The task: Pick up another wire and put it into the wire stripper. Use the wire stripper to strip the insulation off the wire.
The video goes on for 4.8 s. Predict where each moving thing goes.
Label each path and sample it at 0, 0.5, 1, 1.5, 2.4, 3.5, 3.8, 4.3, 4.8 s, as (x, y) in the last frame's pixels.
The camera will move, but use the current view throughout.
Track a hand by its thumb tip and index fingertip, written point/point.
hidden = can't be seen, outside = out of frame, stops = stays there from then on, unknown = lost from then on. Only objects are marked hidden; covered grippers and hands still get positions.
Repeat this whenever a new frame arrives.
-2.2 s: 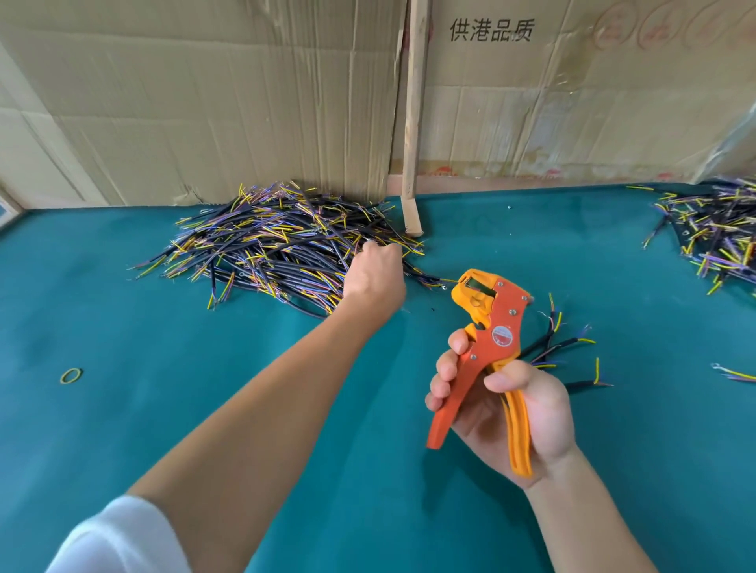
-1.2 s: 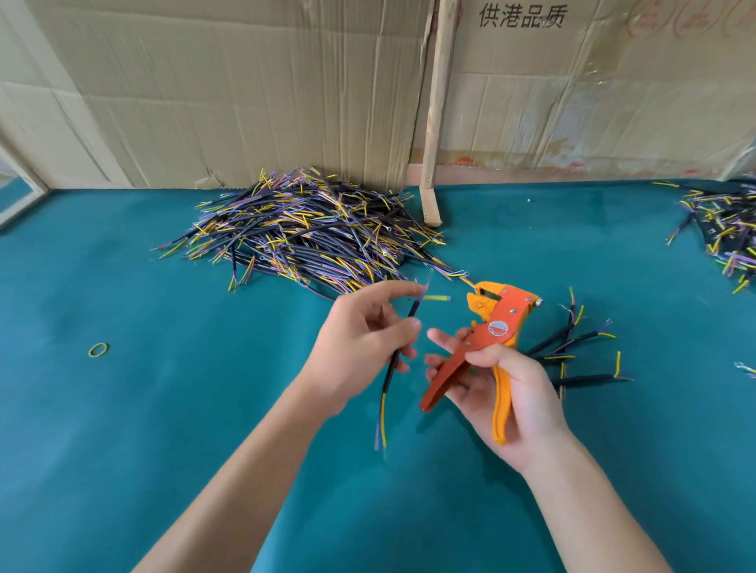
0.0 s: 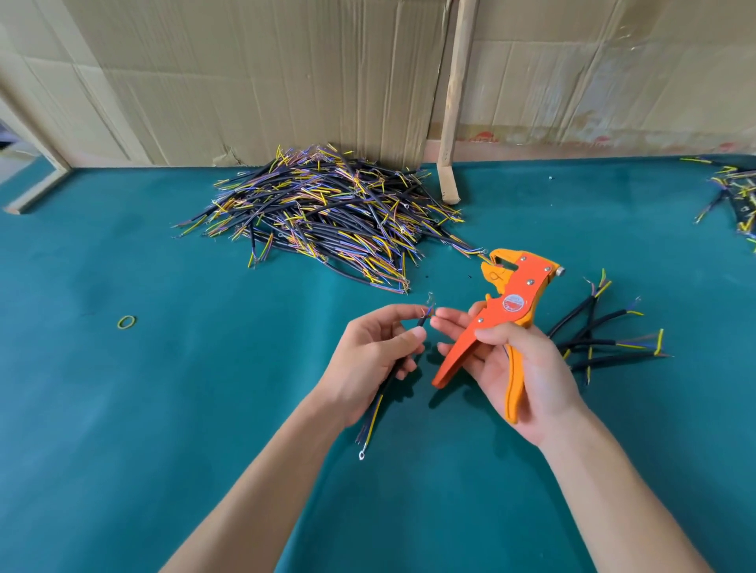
orange wire stripper: (506, 314) (468, 337) (496, 320) (499, 319) (454, 349) (460, 345) (472, 329) stops
short black multicore cable: (391, 375) (394, 309) (385, 313) (394, 326) (370, 334) (357, 372) (356, 373) (362, 374) (368, 373)
left hand: (422, 334)/(431, 316) (383, 273)/(377, 260) (359, 291)/(356, 285) (415, 328)/(430, 319) (371, 286)/(380, 280) (398, 321)/(396, 324) (408, 334)/(406, 336) (436, 333)/(409, 349) (413, 348)/(403, 339)
right hand: (475, 336)/(468, 318) (443, 372)/(428, 352) (466, 342)/(458, 327) (470, 338)/(459, 323) (429, 384)/(411, 371) (437, 365)/(416, 369) (446, 355)/(425, 340) (445, 360)/(420, 334) (443, 359)/(424, 341)

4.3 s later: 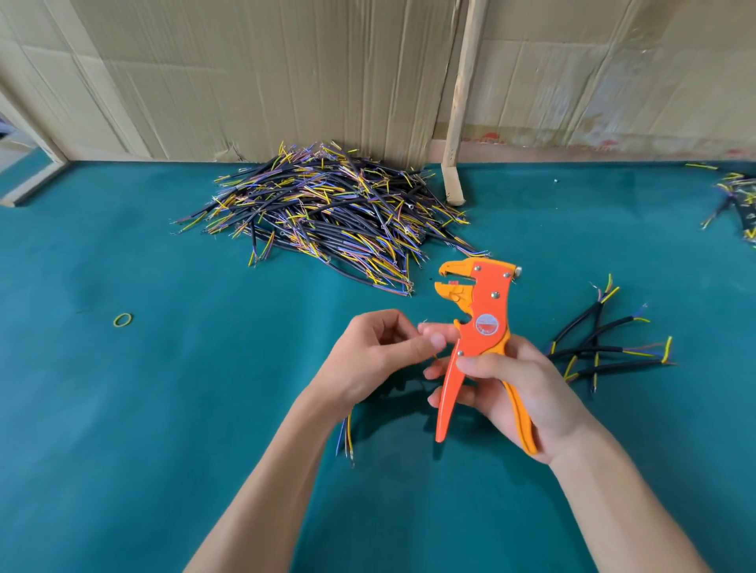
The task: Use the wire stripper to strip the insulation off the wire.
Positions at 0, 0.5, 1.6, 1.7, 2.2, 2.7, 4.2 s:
left hand: (443, 337)/(414, 353) (418, 352)/(408, 343) (409, 346)/(423, 336) (413, 348)/(422, 340) (415, 351)/(418, 348) (394, 330)/(400, 329) (409, 342)/(421, 330)
right hand: (453, 366)/(427, 339) (450, 364)/(430, 346) (447, 365)/(425, 344) (449, 364)/(427, 343) (453, 359)/(431, 344) (456, 379)/(424, 361) (460, 355)/(437, 338)

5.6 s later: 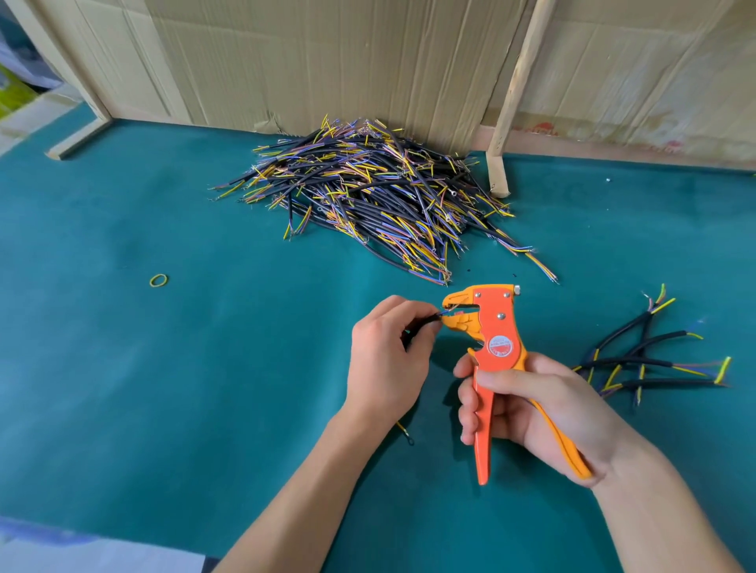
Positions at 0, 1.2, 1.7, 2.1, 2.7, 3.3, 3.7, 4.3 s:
right hand: (469, 379)/(450, 375) (466, 374)/(462, 379) (469, 371)/(465, 378) (472, 378)/(450, 373) (462, 371)/(456, 377) (464, 370)/(461, 378) (464, 369)/(463, 378) (469, 359)/(494, 393)

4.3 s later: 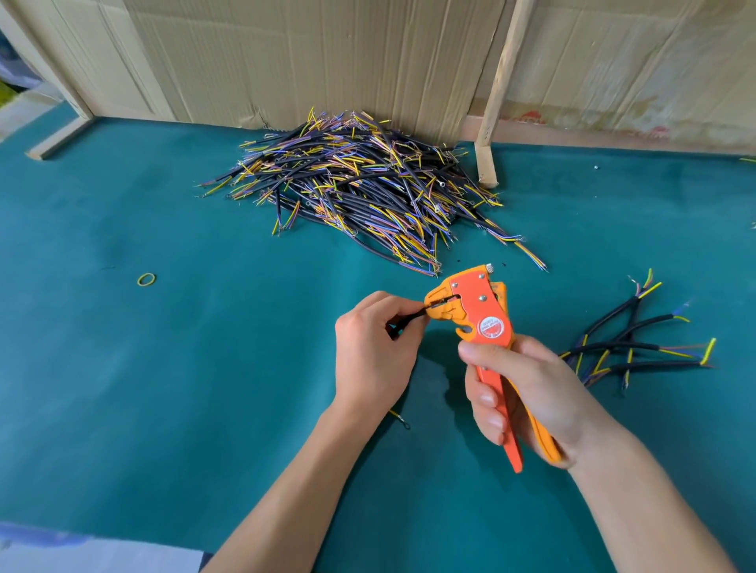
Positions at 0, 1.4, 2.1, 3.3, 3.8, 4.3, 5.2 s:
orange wire stripper: (493, 339) (510, 324) (515, 318) (490, 346) (502, 342) (495, 349) (498, 349)
short black multicore cable: (387, 350) (419, 365) (424, 366) (395, 366) (395, 370) stops
left hand: (421, 314)/(425, 312) (471, 301)/(457, 316) (438, 314)/(438, 314) (425, 305)/(422, 306) (428, 310)/(424, 313) (427, 311)/(429, 310) (419, 319)/(427, 315)
right hand: (458, 347)/(483, 381) (476, 345)/(460, 326) (484, 339)/(457, 320) (464, 376)/(442, 366) (471, 364)/(454, 363) (473, 370)/(449, 371) (472, 355)/(449, 369)

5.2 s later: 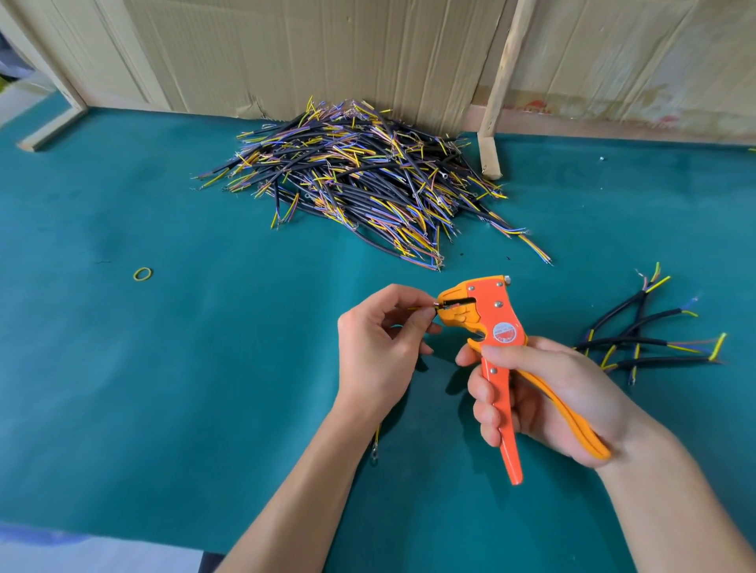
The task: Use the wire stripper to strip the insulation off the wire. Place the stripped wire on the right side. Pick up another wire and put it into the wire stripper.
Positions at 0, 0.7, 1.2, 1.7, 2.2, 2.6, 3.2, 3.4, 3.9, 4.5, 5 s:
orange wire stripper: (503, 345) (532, 315) (665, 316) (616, 302) (632, 298) (561, 299) (538, 306) (504, 328) (522, 317) (553, 297) (548, 298)
short black multicore cable: (396, 370) (398, 367) (560, 356) (560, 356) (560, 356) hidden hidden hidden hidden hidden hidden
short black multicore cable: (496, 223) (496, 223) (496, 223) (521, 232) (528, 254) (436, 354) (429, 358) (424, 302) (450, 293) (422, 315) (419, 317)
left hand: (422, 314)/(430, 311) (414, 310)/(425, 303) (604, 289)/(617, 282) (537, 234)/(537, 236) (558, 186)/(560, 190) (470, 302)/(467, 307) (442, 293)/(446, 292) (406, 259)/(399, 247) (429, 308)/(450, 277) (435, 313)/(451, 301) (457, 299)/(470, 295)
right hand: (476, 352)/(453, 366) (503, 325)/(470, 313) (636, 322)/(562, 277) (579, 300)/(566, 277) (598, 301)/(582, 273) (537, 316)/(503, 279) (511, 328)/(480, 293) (493, 358)/(443, 331) (528, 328)/(455, 319) (550, 312)/(489, 290) (536, 312)/(489, 285)

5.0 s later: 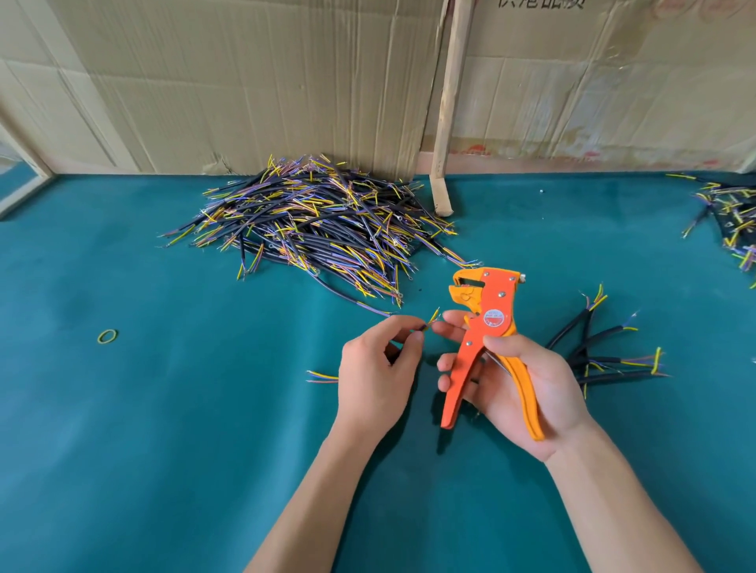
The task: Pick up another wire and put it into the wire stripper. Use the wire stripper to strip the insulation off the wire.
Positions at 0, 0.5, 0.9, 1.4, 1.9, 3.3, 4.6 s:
orange wire stripper: (490, 330) (491, 332) (484, 335) (476, 340) (475, 342) (456, 349) (448, 358)
short black multicore cable: (380, 356) (375, 360) (378, 362) (377, 362) (374, 364) (367, 359) (363, 361)
right hand: (478, 344)/(440, 321) (477, 350)/(443, 322) (470, 353)/(439, 327) (460, 361)/(435, 332) (458, 364)/(430, 336) (438, 367)/(409, 338) (429, 377)/(410, 361)

